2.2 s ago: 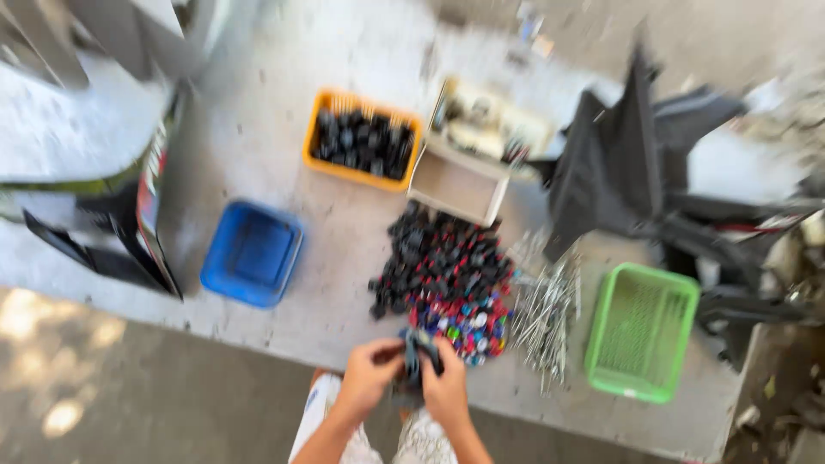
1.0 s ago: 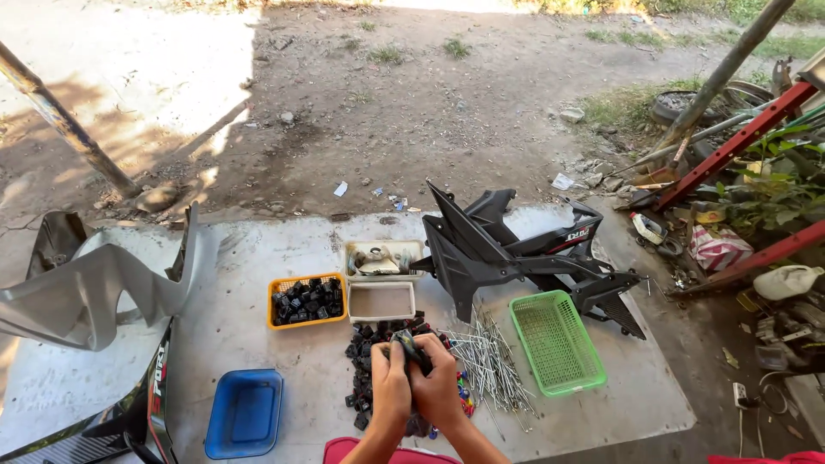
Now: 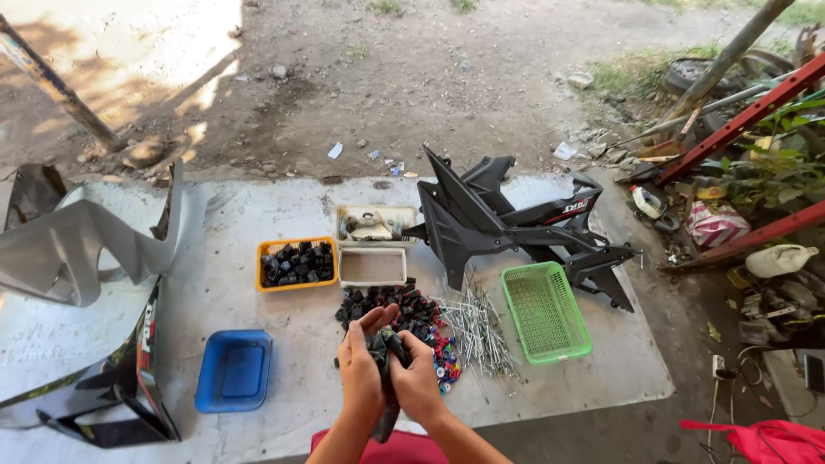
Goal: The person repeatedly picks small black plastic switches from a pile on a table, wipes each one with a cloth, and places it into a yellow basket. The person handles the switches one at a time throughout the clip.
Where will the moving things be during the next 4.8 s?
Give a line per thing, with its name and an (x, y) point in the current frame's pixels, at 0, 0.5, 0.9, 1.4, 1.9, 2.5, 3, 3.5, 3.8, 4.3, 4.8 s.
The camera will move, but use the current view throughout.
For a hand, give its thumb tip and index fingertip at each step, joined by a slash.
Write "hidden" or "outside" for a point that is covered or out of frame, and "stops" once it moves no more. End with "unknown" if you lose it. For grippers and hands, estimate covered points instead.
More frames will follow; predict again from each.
grey-blue cloth: (388, 358) (395, 348) (389, 355) (370, 334) (363, 343) (391, 360) (405, 386) (404, 342) (416, 321) (388, 333) (396, 326)
left hand: (353, 328)/(382, 317) (373, 342)/(386, 329) (391, 341)/(379, 330) (306, 306)/(302, 305) (304, 249)/(295, 244) (349, 375)/(346, 363) (388, 402)/(387, 400) (386, 317)/(384, 305) (398, 319)/(403, 295) (378, 312)/(380, 288) (374, 295)/(389, 297)
right hand: (386, 358)/(380, 356) (393, 354)/(389, 344) (392, 362)/(382, 357) (381, 323)/(369, 316) (372, 331)/(366, 326) (398, 350)/(401, 339) (401, 369)/(404, 363) (410, 344)/(412, 324) (415, 309)/(414, 303) (389, 325)/(383, 317) (400, 313)/(395, 305)

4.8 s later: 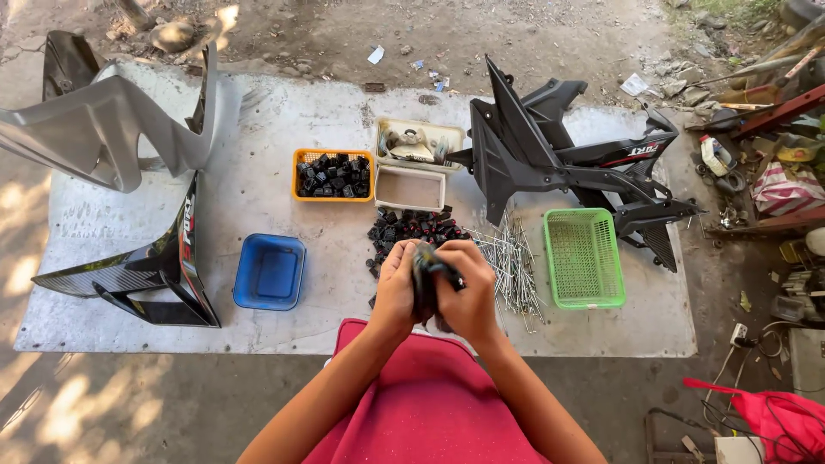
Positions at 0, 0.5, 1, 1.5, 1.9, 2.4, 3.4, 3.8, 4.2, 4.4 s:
grey-blue cloth: (428, 277) (434, 268) (413, 289) (444, 280) (465, 272) (413, 284) (404, 282) (403, 285) (399, 277) (400, 271)
left hand: (409, 244)/(424, 248) (414, 242)/(428, 248) (357, 241)/(400, 265) (396, 227)/(427, 271) (404, 242)/(439, 261) (396, 240)/(411, 257) (323, 193)/(317, 185) (332, 192)/(330, 182) (364, 267)/(360, 260) (375, 264)/(376, 255)
right hand: (434, 267)/(432, 259) (435, 262)/(435, 260) (408, 285)/(407, 280) (446, 257)/(440, 251) (483, 241)/(482, 234) (412, 270)/(408, 271) (423, 265)/(421, 259) (419, 274)/(419, 269) (417, 268)/(412, 266) (408, 267)/(409, 260)

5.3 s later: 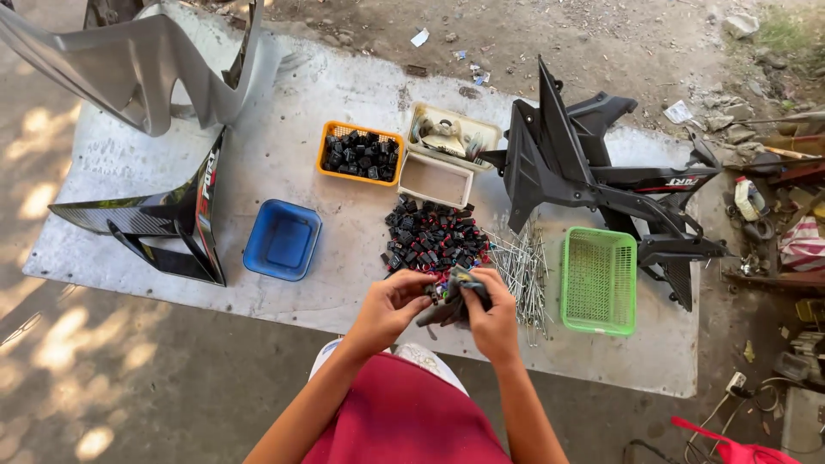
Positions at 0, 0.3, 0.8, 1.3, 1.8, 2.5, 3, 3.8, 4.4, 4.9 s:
grey-blue cloth: (455, 298) (446, 311) (468, 290) (434, 285) (443, 276) (433, 275) (441, 275) (440, 279) (423, 257) (422, 267)
small black plastic switch: (431, 291) (431, 277) (438, 253) hidden hidden hidden hidden hidden (359, 202) hidden
left hand: (433, 302)/(437, 278) (436, 301)/(442, 252) (437, 262)/(436, 244) (423, 244)/(421, 251) (429, 257)/(436, 242) (418, 256)/(425, 234) (429, 265)/(439, 248) (429, 268)/(439, 255) (364, 200)/(363, 195) (391, 209)/(385, 203)
right hand: (462, 289)/(459, 283) (453, 289)/(447, 285) (477, 270)/(475, 261) (432, 288)/(431, 284) (445, 267)/(442, 262) (432, 270)/(431, 266) (440, 266)/(438, 259) (443, 269)/(437, 259) (436, 247)/(432, 243) (434, 258)/(429, 254)

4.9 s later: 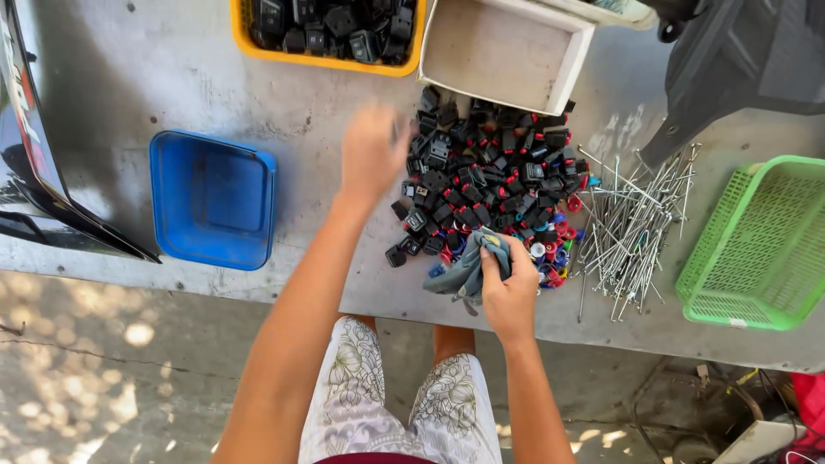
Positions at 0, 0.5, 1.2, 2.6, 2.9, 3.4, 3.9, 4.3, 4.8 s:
grey-blue cloth: (468, 267) (466, 310) outside hidden outside outside hidden outside outside
small black plastic switch: hidden (408, 240) outside hidden outside outside outside outside hidden
left hand: (409, 122)/(396, 108) (426, 250)/(416, 226) outside unknown
right hand: (492, 249)/(483, 242) (492, 299)/(488, 280) outside unknown

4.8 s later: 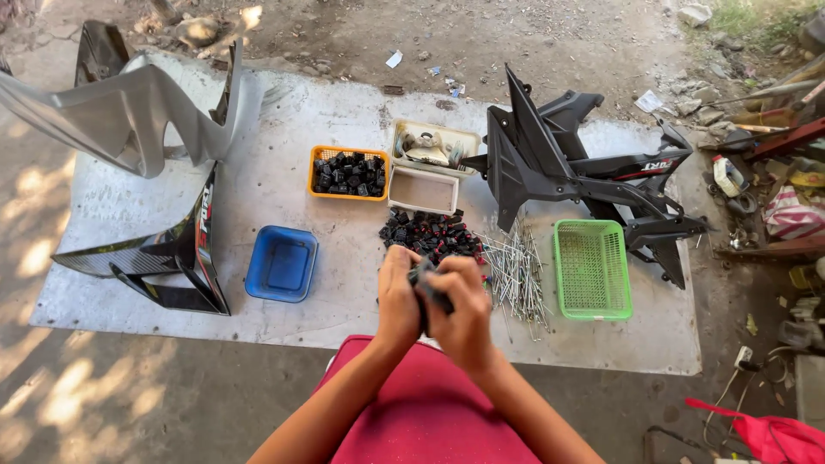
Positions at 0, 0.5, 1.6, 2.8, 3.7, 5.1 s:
grey-blue cloth: (429, 290) (423, 287) (425, 253) (424, 267) (426, 250) (450, 258)
left hand: (401, 253)/(425, 273) (400, 252)/(408, 249) (380, 173)/(364, 165) (400, 244)/(418, 253) (405, 217)/(436, 244) (430, 214)/(437, 234)
right hand: (424, 281)/(430, 282) (415, 280)/(415, 278) (436, 253)/(439, 244) (419, 276)/(416, 265) (421, 244)/(416, 239) (461, 235)/(457, 226)

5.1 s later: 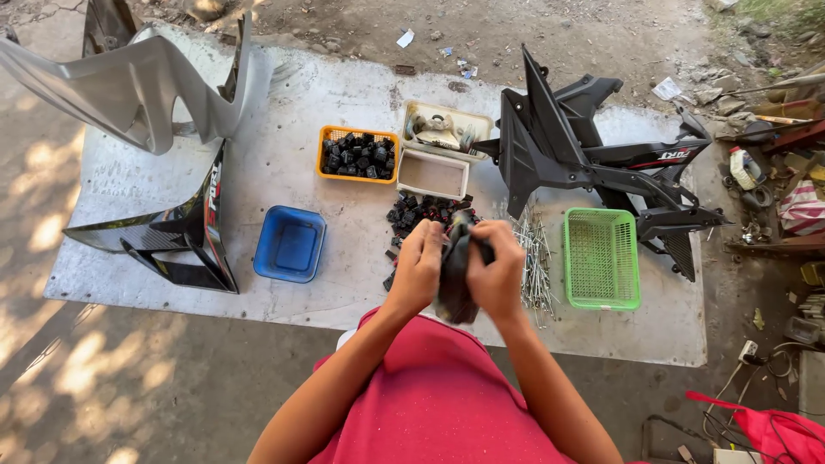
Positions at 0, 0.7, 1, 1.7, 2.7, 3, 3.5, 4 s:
grey-blue cloth: (458, 271) (460, 272) (466, 272) (387, 274) (418, 246) (419, 249) (423, 268) (455, 260)
left hand: (438, 223)/(444, 245) (438, 231)/(448, 258) (455, 252)/(459, 268) (373, 210)/(383, 212) (391, 223)/(385, 215) (390, 242)/(388, 235) (423, 268)/(421, 262) (441, 246)/(444, 231)
right hand: (470, 245)/(466, 236) (465, 255)/(460, 250) (468, 262)/(464, 252) (395, 259)/(390, 248) (428, 237)/(434, 230) (428, 245)/(438, 236) (429, 251)/(427, 246) (465, 243)/(462, 233)

